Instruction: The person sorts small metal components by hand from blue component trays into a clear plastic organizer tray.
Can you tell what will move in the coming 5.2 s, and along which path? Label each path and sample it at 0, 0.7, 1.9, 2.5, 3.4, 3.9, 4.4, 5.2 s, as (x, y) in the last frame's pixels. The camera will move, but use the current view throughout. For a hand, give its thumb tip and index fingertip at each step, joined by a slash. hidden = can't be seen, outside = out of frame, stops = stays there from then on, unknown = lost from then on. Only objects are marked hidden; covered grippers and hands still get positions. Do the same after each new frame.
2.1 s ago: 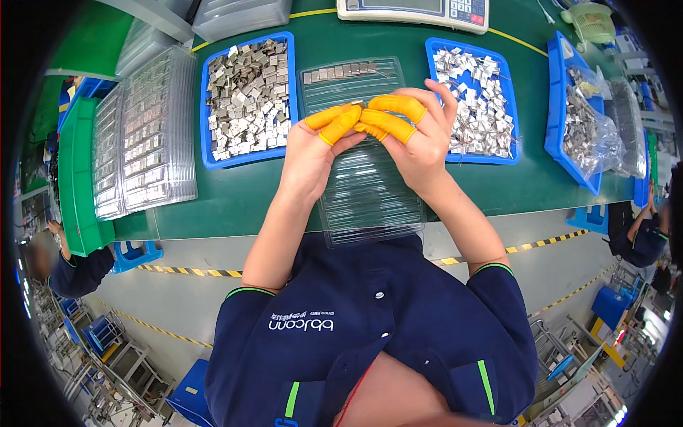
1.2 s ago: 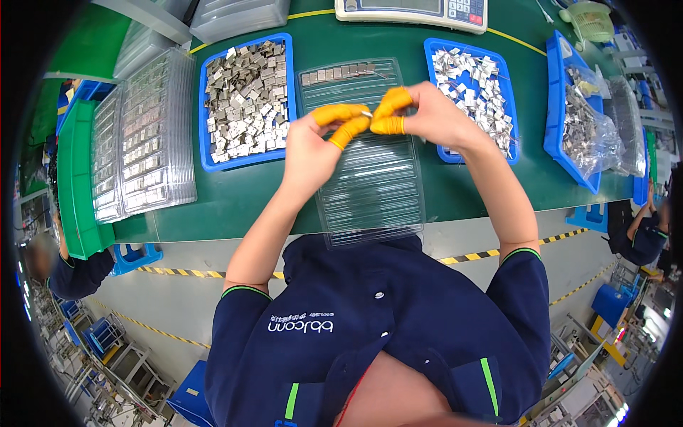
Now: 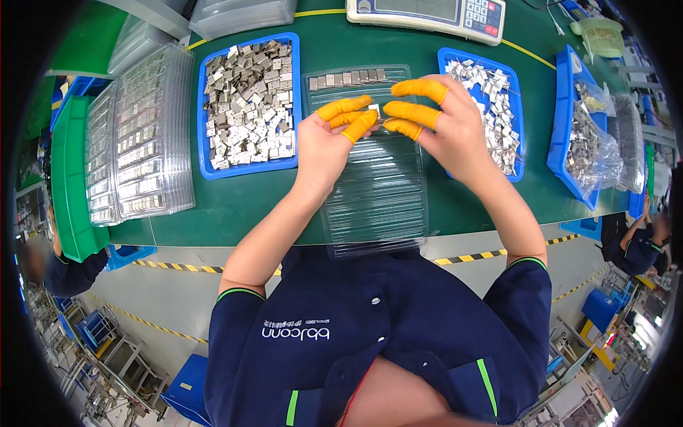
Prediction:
small metal shell component: (374, 110) (391, 75) (389, 64) stops
small metal shell component: hidden hidden hidden hidden hidden (329, 129) (350, 140) (345, 162)
white insert with wire: hidden hidden hidden (487, 101) (499, 107) (354, 118) (362, 135) (353, 156)
left hand: (370, 118)/(367, 100) (385, 111)/(381, 80) (364, 189)/(366, 145) (373, 244)/(395, 198) (258, 126)/(251, 114) (324, 135)/(323, 114) (343, 144)/(341, 125) (337, 163)/(340, 148)
right hand: (402, 125)/(399, 107) (415, 77)/(405, 64) (484, 126)/(489, 117) (489, 106)/(495, 102) (500, 114)/(505, 105) (368, 124)/(360, 109) (377, 140)/(370, 126) (354, 164)/(353, 149)

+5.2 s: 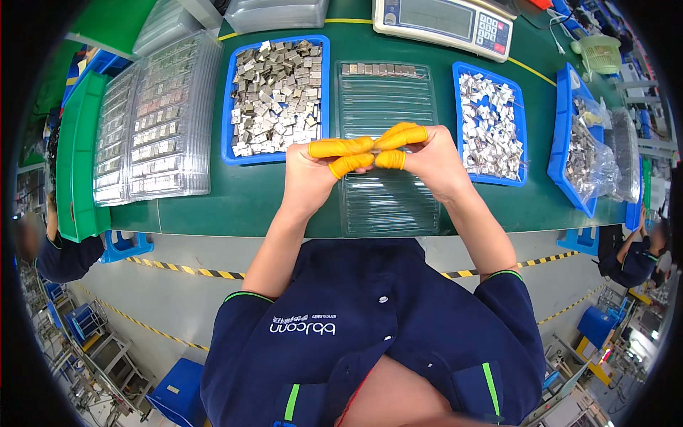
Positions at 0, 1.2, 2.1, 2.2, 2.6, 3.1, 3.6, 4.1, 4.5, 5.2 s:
small metal shell component: (374, 152) (346, 86) stops
small metal shell component: hidden hidden hidden hidden (324, 82) (365, 108) (367, 111) (368, 115) (377, 156) (359, 87)
white insert with wire: hidden hidden (485, 113) (484, 113) (443, 89) (376, 107) (376, 110) (375, 114) (383, 157) hidden
left hand: (361, 156)/(365, 143) (385, 212)/(390, 174) (296, 97)/(288, 91) (295, 98)/(288, 92) (309, 88)/(313, 73) (353, 115)/(355, 101) (361, 119)/(358, 106) (362, 125)/(359, 112) (365, 157)/(369, 140) (272, 115)/(277, 103)
right hand: (378, 158)/(376, 145) (368, 96)/(362, 85) (494, 124)/(498, 114) (495, 123)/(499, 114) (451, 95)/(450, 80) (388, 105)/(389, 86) (388, 111)/(390, 93) (389, 118)/(385, 104) (390, 161)/(384, 147) (372, 89)/(369, 81)

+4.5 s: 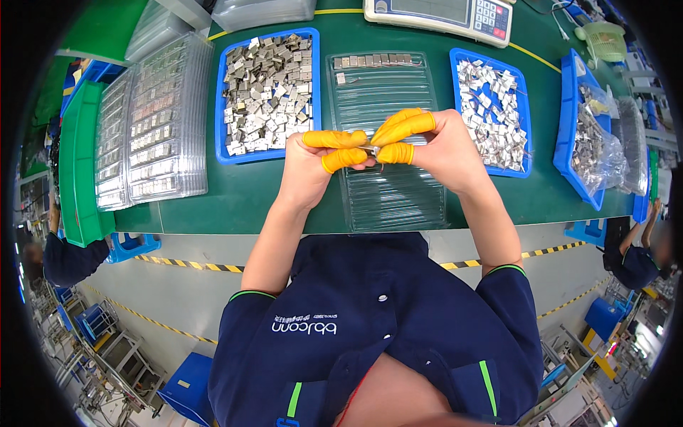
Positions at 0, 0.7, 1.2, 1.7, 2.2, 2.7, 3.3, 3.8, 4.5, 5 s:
small metal shell component: (369, 151) (352, 78) stops
small metal shell component: hidden hidden hidden (309, 87) (311, 88) (372, 99) (367, 105) (376, 112) (398, 132) (382, 124)
white insert with wire: hidden hidden hidden hidden (493, 99) (391, 93) (380, 108) (390, 111) hidden hidden
left hand: (358, 152)/(362, 134) (262, 113)/(267, 100) (296, 91)/(289, 79) (297, 96)/(298, 82) (292, 96)/(300, 84) (365, 111)/(366, 93) (361, 114)/(358, 99) (372, 121)/(366, 105) (389, 131)/(389, 115) (372, 110)/(376, 117)
right hand: (383, 155)/(377, 141) (367, 79)/(362, 71) (471, 87)/(476, 75) (490, 112)/(493, 102) (504, 110)/(508, 100) (405, 102)/(402, 83) (395, 110)/(389, 91) (405, 115)/(401, 99) (408, 131)/(401, 120) (407, 121)/(409, 101)

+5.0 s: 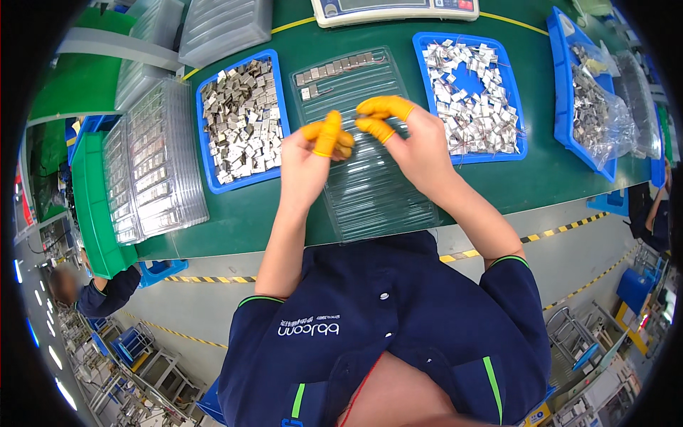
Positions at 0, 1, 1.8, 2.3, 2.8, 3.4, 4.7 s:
small metal shell component: (348, 132) (308, 126) (321, 89) stops
small metal shell component: hidden hidden hidden (234, 110) (283, 113) (336, 122) (346, 144)
white insert with wire: hidden hidden hidden hidden (467, 68) (352, 110) (361, 140)
left hand: (336, 120)/(344, 125) (306, 135)/(312, 131) (242, 126)/(232, 120) (239, 122)/(231, 118) (283, 121)/(279, 105) (341, 132)/(339, 113) (343, 150)/(342, 134)
right hand: (370, 125)/(369, 103) (333, 125)/(328, 116) (434, 78)/(439, 61) (486, 97)/(483, 82) (469, 77)/(476, 63) (360, 113)/(354, 92) (373, 144)/(367, 131)

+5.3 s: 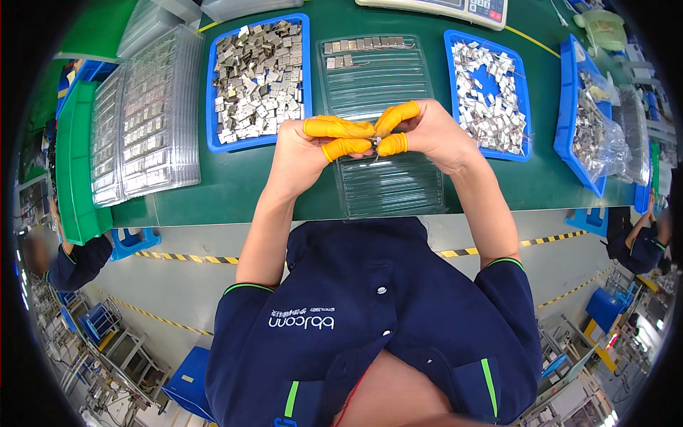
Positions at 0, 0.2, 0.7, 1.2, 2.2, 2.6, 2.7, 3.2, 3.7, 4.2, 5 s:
small metal shell component: (372, 142) (359, 126) (354, 59) stops
small metal shell component: hidden hidden hidden hidden (346, 102) (356, 96) (352, 92) (357, 104) (357, 108) (369, 131) (362, 60)
white insert with wire: hidden hidden hidden hidden (452, 64) (376, 89) (384, 90) (393, 83) (375, 103) (377, 134) hidden
left hand: (361, 144)/(366, 129) (349, 134)/(353, 119) (274, 103)/(271, 88) (253, 89)/(244, 78) (335, 109)/(339, 93) (348, 104)/(346, 86) (344, 103)/(342, 84) (349, 112)/(345, 95) (346, 115)/(344, 101) (355, 134)/(356, 120) (271, 96)/(269, 77)
right hand: (380, 150)/(374, 133) (366, 137)/(363, 124) (379, 61)/(377, 50) (475, 76)/(477, 67) (464, 70)/(464, 54) (391, 92)/(384, 74) (388, 97)/(382, 78) (401, 90)/(388, 71) (384, 114)/(382, 98) (382, 138)/(379, 118) (377, 60)/(379, 53)

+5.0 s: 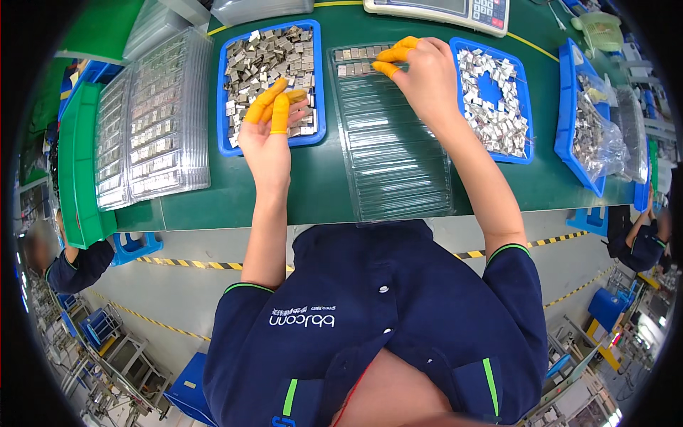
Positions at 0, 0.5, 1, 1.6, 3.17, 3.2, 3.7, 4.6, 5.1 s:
small metal shell component: hidden hidden hidden (304, 66) (392, 136) (392, 136) (373, 117) (383, 67) (382, 64)
white insert with wire: hidden hidden hidden (491, 92) (397, 137) (397, 137) hidden hidden hidden
left hand: (286, 100)/(282, 82) (275, 104)/(269, 89) (289, 72)/(279, 62) (292, 70)/(294, 62) (379, 138)/(379, 123) (379, 140)/(379, 125) (363, 125)/(366, 114) (285, 107)/(282, 92) (292, 74)/(281, 64)
right hand: (387, 67)/(390, 61) (424, 69)/(422, 57) (488, 118)/(491, 107) (494, 98)/(496, 88) (407, 139)/(410, 126) (405, 143)/(407, 128) (380, 124)/(379, 114) (399, 74)/(397, 68) (488, 116)/(495, 104)

